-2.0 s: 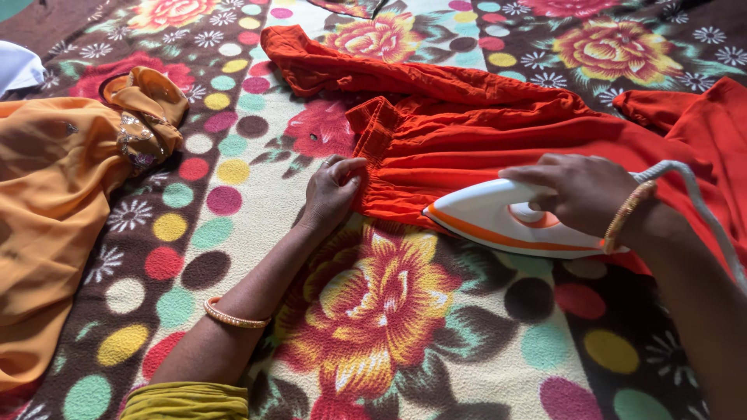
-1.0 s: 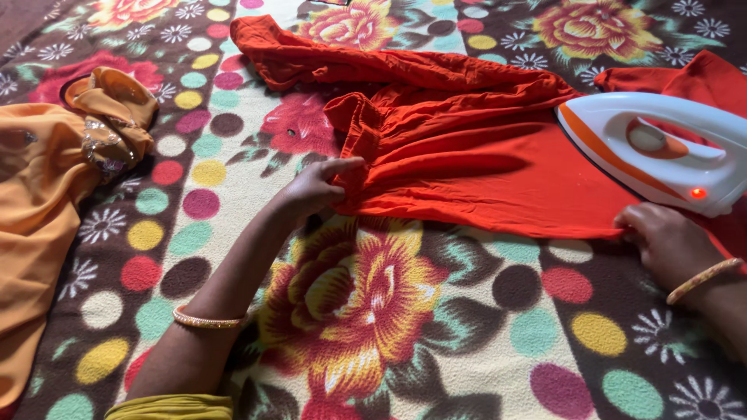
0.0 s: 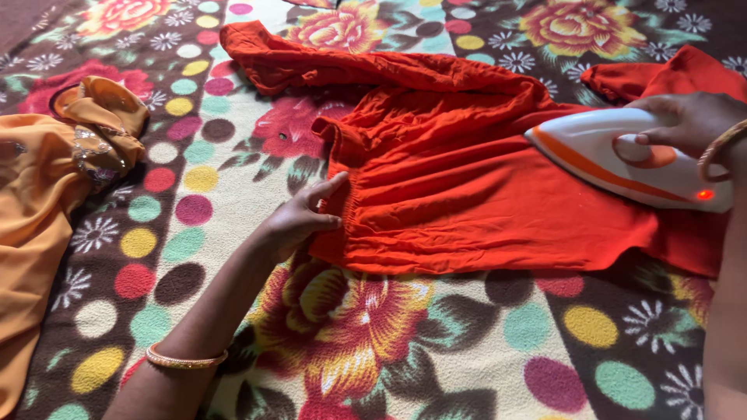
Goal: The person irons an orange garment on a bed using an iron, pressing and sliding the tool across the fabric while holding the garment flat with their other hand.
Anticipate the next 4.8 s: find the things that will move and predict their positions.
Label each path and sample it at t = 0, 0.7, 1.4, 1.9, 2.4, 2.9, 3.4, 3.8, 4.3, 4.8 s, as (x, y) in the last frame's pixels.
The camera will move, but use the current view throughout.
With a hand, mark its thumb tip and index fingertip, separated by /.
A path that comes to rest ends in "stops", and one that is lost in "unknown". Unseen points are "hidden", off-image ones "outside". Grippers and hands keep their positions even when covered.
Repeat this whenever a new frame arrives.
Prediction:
white and orange iron: (633, 157) (437, 235) (648, 252) (532, 248) (441, 225) (448, 224) (580, 237) (533, 245) (603, 252) (633, 259)
red-orange long-sleeved garment: (502, 181) (502, 145) (510, 179) (503, 166) (491, 137) (491, 138) (494, 167) (502, 163) (507, 172) (506, 176)
left hand: (337, 224)/(347, 172) (340, 215)/(357, 185) (343, 234)/(347, 168) (340, 238)/(352, 169) (336, 231)/(351, 173) (342, 214)/(353, 180) (338, 209)/(347, 181) (371, 199)/(384, 181) (448, 255)/(458, 216) (435, 247)/(434, 200)
right hand: (636, 147)/(635, 115) (434, 225)/(407, 192) (679, 236)/(648, 212) (537, 242)/(507, 208) (439, 218)/(409, 189) (444, 222)/(416, 185) (596, 226)/(567, 195) (538, 241)/(509, 206) (620, 245)/(579, 215) (659, 245)/(616, 217)

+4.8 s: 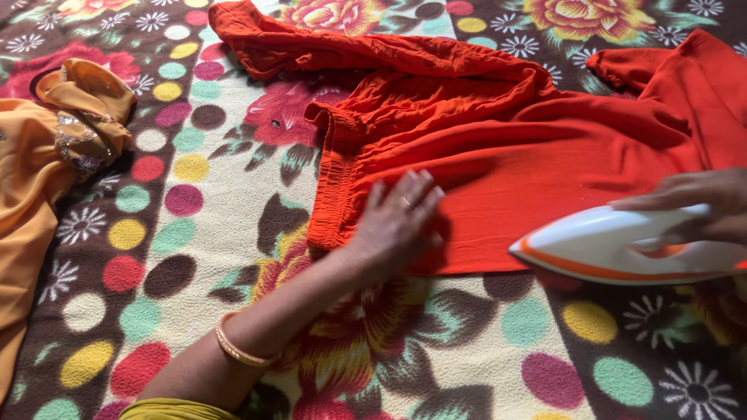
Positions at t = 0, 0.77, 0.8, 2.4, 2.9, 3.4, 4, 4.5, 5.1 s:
white and orange iron: (636, 245) (522, 258) (521, 260) (501, 216) (501, 216) (501, 216) (482, 231) (438, 203) (573, 253)
red-orange long-sleeved garment: (508, 163) (502, 158) (501, 157) (538, 146) (538, 146) (538, 146) (504, 137) (523, 124) (515, 162)
left hand: (436, 237)/(435, 189) (332, 165)/(337, 151) (332, 165)/(337, 150) outside outside (496, 159)/(534, 121) (339, 164)/(344, 157) (332, 161)/(341, 145) (440, 246)/(440, 206)
right hand: (663, 231)/(619, 203) (532, 255)/(496, 220) (534, 262)/(497, 226) unknown

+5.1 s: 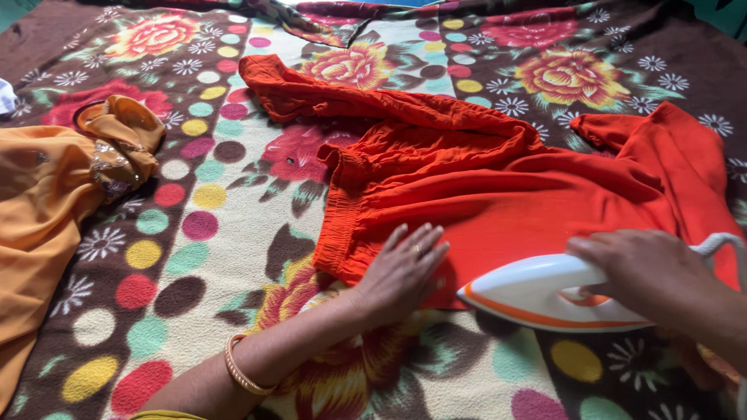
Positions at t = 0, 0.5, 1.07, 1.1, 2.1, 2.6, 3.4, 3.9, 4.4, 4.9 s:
white and orange iron: (566, 293) (598, 232) (509, 247) (505, 240) (441, 259) (485, 298) (455, 287) (465, 306) (476, 245) (631, 227)
red-orange long-sleeved garment: (514, 204) (498, 188) (504, 183) (503, 180) (503, 176) (505, 196) (504, 193) (502, 193) (503, 173) (499, 204)
left hand: (441, 278)/(443, 241) (447, 282)/(442, 237) (355, 202)/(340, 170) (351, 198)/(335, 169) (347, 192)/(351, 179) (350, 196)/(350, 174) (336, 200)/(350, 177) (338, 198)/(349, 176) (341, 199)/(347, 175) (449, 273)/(452, 234)
right hand: (575, 294)/(583, 254) (598, 230)/(603, 195) (509, 244)/(517, 211) (504, 236)/(514, 206) (443, 254)/(447, 226) (488, 300)/(453, 250) (448, 277)/(403, 239) (456, 310)/(414, 267) (463, 239)/(435, 200) (633, 216)/(602, 181)

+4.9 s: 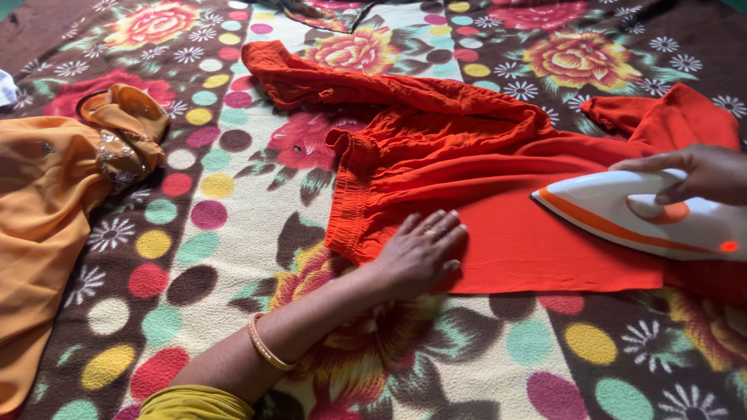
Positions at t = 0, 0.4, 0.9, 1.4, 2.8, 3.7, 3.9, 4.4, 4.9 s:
white and orange iron: (642, 213) (539, 194) (460, 216) (614, 196) (532, 256) (481, 264) (513, 282) (471, 226) (606, 201)
red-orange long-sleeved garment: (508, 192) (491, 159) (511, 186) (499, 199) (508, 189) (508, 183) (511, 193) (510, 159) (492, 196)
left hand: (458, 263)/(460, 223) (396, 202)/(396, 181) (359, 197)/(355, 169) (348, 210)/(364, 184) (345, 217)/(362, 170) stops
right hand: (644, 203)/(612, 168) (531, 196)/(509, 162) (452, 218)/(423, 185) (599, 184)/(590, 155) (530, 257)/(500, 227) (477, 264)/(440, 236) (506, 288)/(470, 252) (457, 227)/(431, 188) (592, 186)/(584, 159)

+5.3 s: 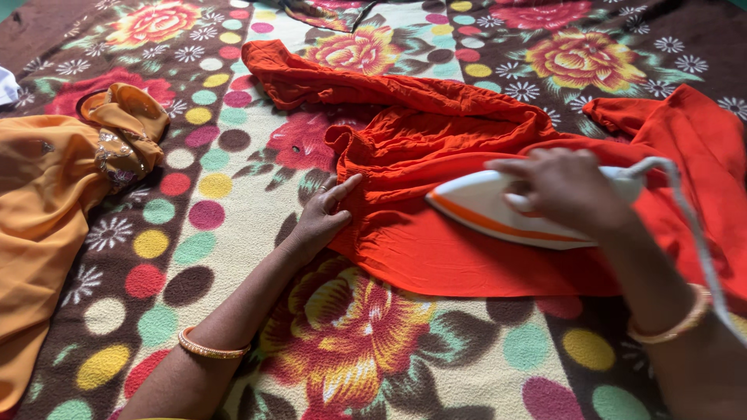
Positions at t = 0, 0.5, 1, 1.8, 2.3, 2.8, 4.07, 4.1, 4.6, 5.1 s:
white and orange iron: (525, 209) (478, 258) (520, 210) (488, 212) (544, 262) (603, 197) (743, 192) (743, 192) (743, 192) (733, 193)
red-orange long-sleeved garment: (484, 163) (514, 178) (483, 161) (507, 146) (512, 186) (489, 195) (510, 202) (510, 201) (514, 211) (517, 223)
left hand: (347, 218)/(360, 172) (346, 218)/(359, 173) (346, 217)/(361, 172) (345, 216)/(359, 173) (346, 218)/(359, 174) (344, 219)/(360, 174) (337, 253)/(352, 203) (338, 260)/(353, 209) (341, 261)/(351, 214) (367, 234)/(360, 189)
right hand: (507, 197)/(495, 167) (469, 263)/(432, 227) (510, 205)/(494, 172) (466, 209)/(451, 173) (544, 276)/(506, 247) (596, 187)/(583, 154) (611, 228)/(591, 200) (610, 245)/(589, 215) (678, 302)/(669, 296) (644, 198)/(641, 187)

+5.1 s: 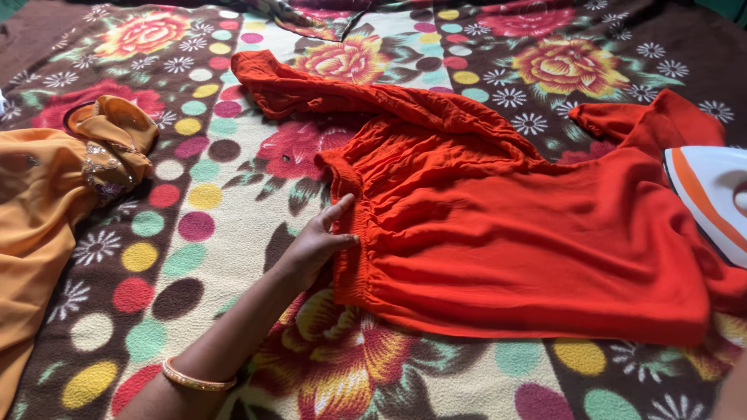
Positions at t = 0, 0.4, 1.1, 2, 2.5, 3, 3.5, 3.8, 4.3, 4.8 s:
white and orange iron: (718, 196) (689, 178) (502, 186) (545, 175) (439, 212) (557, 183) (434, 215) (495, 190) (580, 185) (439, 204)
red-orange long-sleeved garment: (508, 228) (502, 228) (495, 235) (497, 229) (501, 243) (492, 230) (496, 254) (501, 237) (505, 232) (494, 249)
left hand: (359, 240)/(352, 195) (353, 237)/(338, 192) stops
right hand: (633, 201)/(629, 190) (622, 184)/(623, 164) (497, 184)/(486, 148) (541, 175)/(534, 138) (441, 206)/(416, 186) (550, 180)/(545, 145) (428, 211)/(408, 184) (488, 185)/(471, 157) (578, 172)/(562, 143) (433, 203)/(412, 173)

